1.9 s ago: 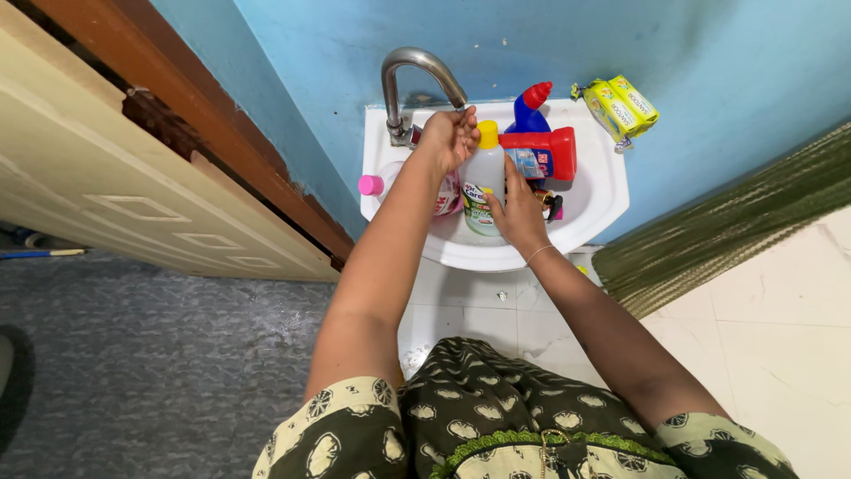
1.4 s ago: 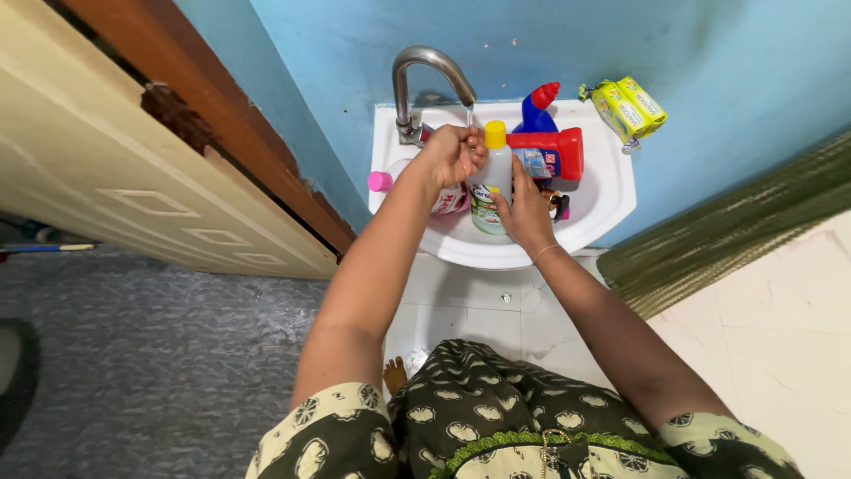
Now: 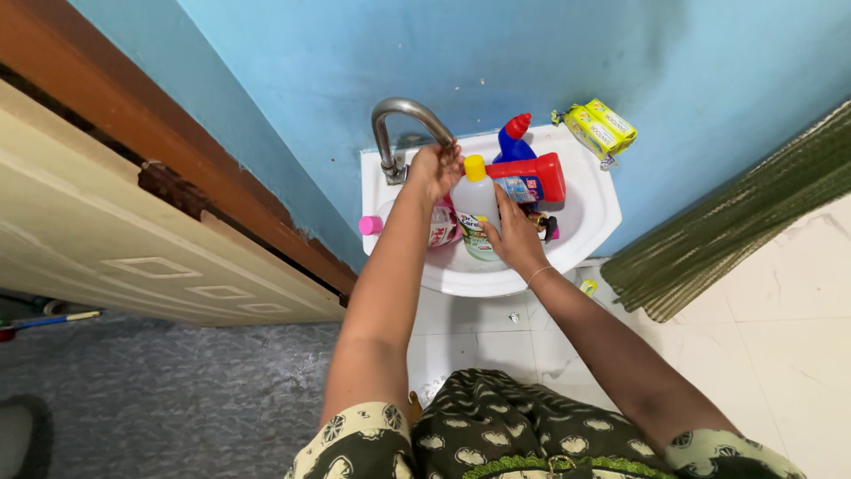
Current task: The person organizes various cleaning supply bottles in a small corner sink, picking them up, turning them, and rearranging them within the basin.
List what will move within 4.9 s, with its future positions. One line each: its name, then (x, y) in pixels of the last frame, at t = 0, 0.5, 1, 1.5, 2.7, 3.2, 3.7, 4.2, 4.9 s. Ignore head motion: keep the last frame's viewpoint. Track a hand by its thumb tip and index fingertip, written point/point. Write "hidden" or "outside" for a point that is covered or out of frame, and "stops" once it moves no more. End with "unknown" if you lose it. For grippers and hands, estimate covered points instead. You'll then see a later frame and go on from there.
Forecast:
translucent bottle with yellow cap and green label: (477, 210) (478, 211) (477, 213) (477, 210) (478, 211) (459, 213) (451, 211) (449, 208) (435, 216)
left hand: (446, 142)/(457, 142) (430, 157)/(445, 152) (454, 148)/(468, 152) (443, 142)/(455, 147) (487, 191)/(462, 162) (457, 166)/(435, 172) (455, 176)/(437, 165) (433, 165)/(436, 156) (411, 151)/(413, 151)
right hand: (481, 224)/(498, 182) (480, 225)/(496, 184) (480, 225)/(497, 183) (482, 226)/(499, 186) (483, 227)/(499, 185) (471, 229)/(474, 192) (459, 228)/(467, 193) (457, 236)/(467, 195) (449, 241)/(445, 202)

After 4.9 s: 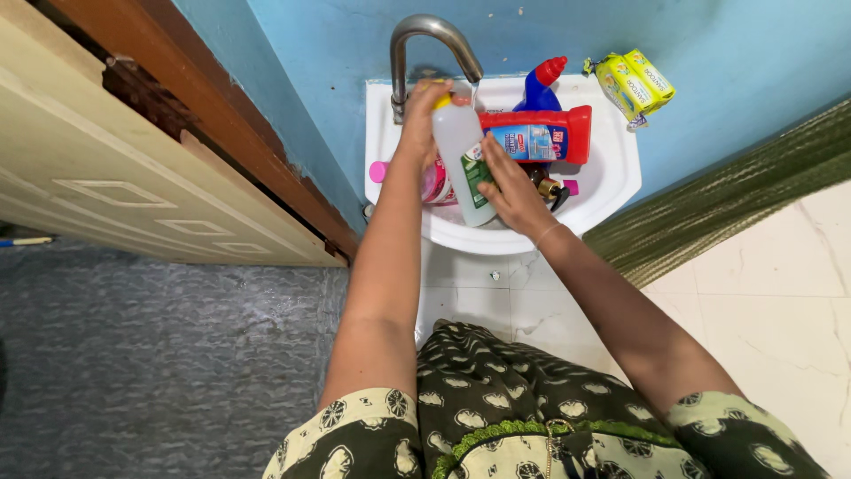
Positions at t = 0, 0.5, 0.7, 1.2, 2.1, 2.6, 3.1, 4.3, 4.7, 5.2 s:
left hand: (447, 81)/(445, 82) (450, 79)/(465, 69) (445, 82)/(462, 81) (448, 81)/(462, 90) (477, 114)/(476, 86) (475, 113)/(483, 102) (479, 104)/(469, 98) (464, 101)/(465, 85) (464, 109)/(470, 83) (481, 106)/(474, 96)
right hand: (478, 189)/(478, 145) (474, 99)/(467, 94) (469, 90)/(465, 98) (448, 174)/(459, 127) (462, 177)/(491, 125) (489, 180)/(505, 124) (452, 190)/(497, 126) (456, 198)/(487, 127) (499, 158)/(495, 124) (473, 123)/(481, 104)

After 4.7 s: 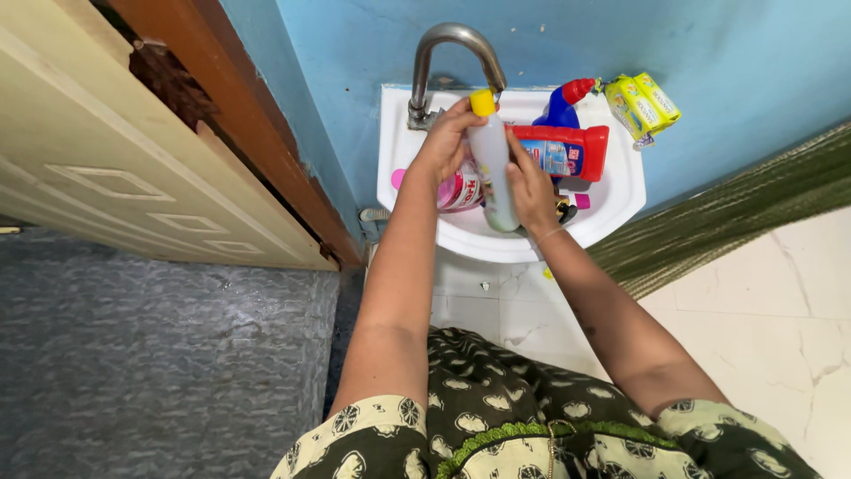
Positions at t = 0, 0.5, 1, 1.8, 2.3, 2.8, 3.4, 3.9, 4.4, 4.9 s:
translucent bottle with yellow cap and green label: (493, 164) (495, 173) (496, 163) (504, 166) (510, 169) (509, 172) (512, 170) (513, 156) (521, 177) (523, 182)
left hand: (484, 118)/(490, 93) (499, 116)/(491, 106) (504, 116)/(499, 104) (499, 101)/(500, 90) (495, 96)/(506, 99) (496, 109)/(505, 103) (511, 114)/(512, 99) (504, 97)/(517, 103) (503, 118)/(518, 113) (521, 127)/(520, 102)
right hand: (514, 167)/(512, 134) (492, 132)/(499, 114) (529, 124)/(507, 133) (522, 146)/(516, 148) (510, 113)/(516, 96) (509, 93)/(515, 97) (505, 135)/(529, 92) (497, 178)/(520, 135) (521, 98)/(525, 102) (518, 108)/(521, 102)

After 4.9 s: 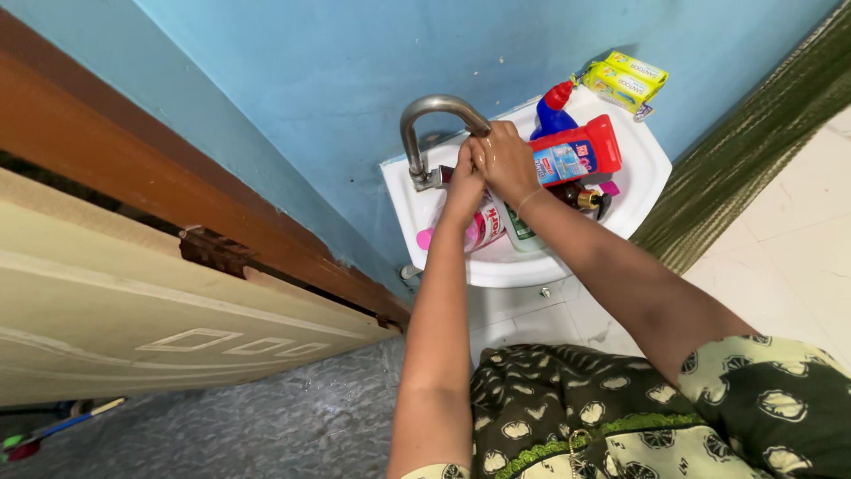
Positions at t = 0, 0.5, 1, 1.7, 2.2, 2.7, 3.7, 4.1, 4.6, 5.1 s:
translucent bottle with yellow cap and green label: (511, 208) (508, 206) (496, 191) (478, 197) (473, 205) (474, 199) (473, 208) (478, 203) (463, 212) (480, 214)
left hand: (488, 159)/(480, 136) (484, 173)/(482, 140) (473, 161)/(467, 140) (453, 162)/(442, 147) (468, 163)/(452, 160) (450, 160)/(438, 146) (468, 170)/(451, 159) (457, 171)/(448, 153) (429, 159)/(441, 157) (435, 159)/(428, 145)
right hand: (476, 147)/(478, 140) (481, 171)/(480, 134) (486, 222)/(469, 212) (489, 227)/(492, 173) (475, 237)/(484, 179) (493, 215)/(494, 170) (471, 236)/(483, 178) (483, 205)/(489, 168) (474, 224)/(462, 194) (440, 168)/(433, 147)

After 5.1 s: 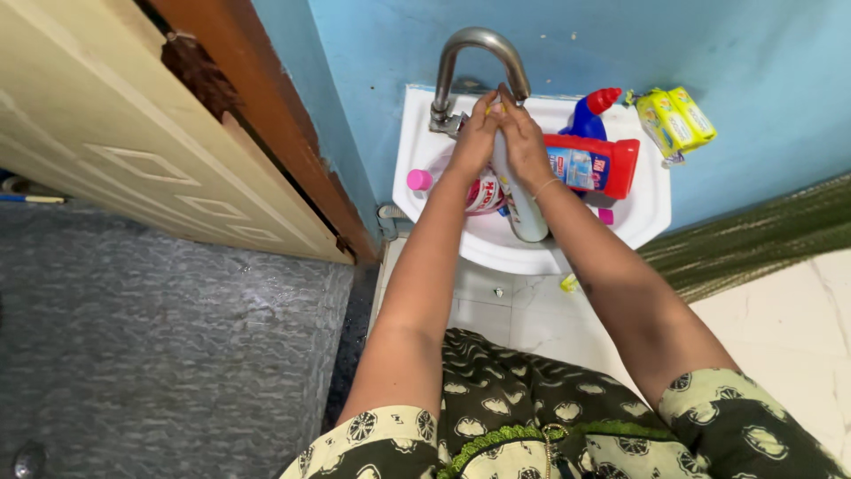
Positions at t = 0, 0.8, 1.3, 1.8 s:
left hand: (497, 106)/(494, 90) (511, 129)/(509, 106) (516, 120)/(511, 100) (504, 113)/(506, 103)
right hand: (504, 114)/(503, 92) (496, 162)/(517, 122) (498, 193)/(509, 151) (504, 135)/(519, 95)

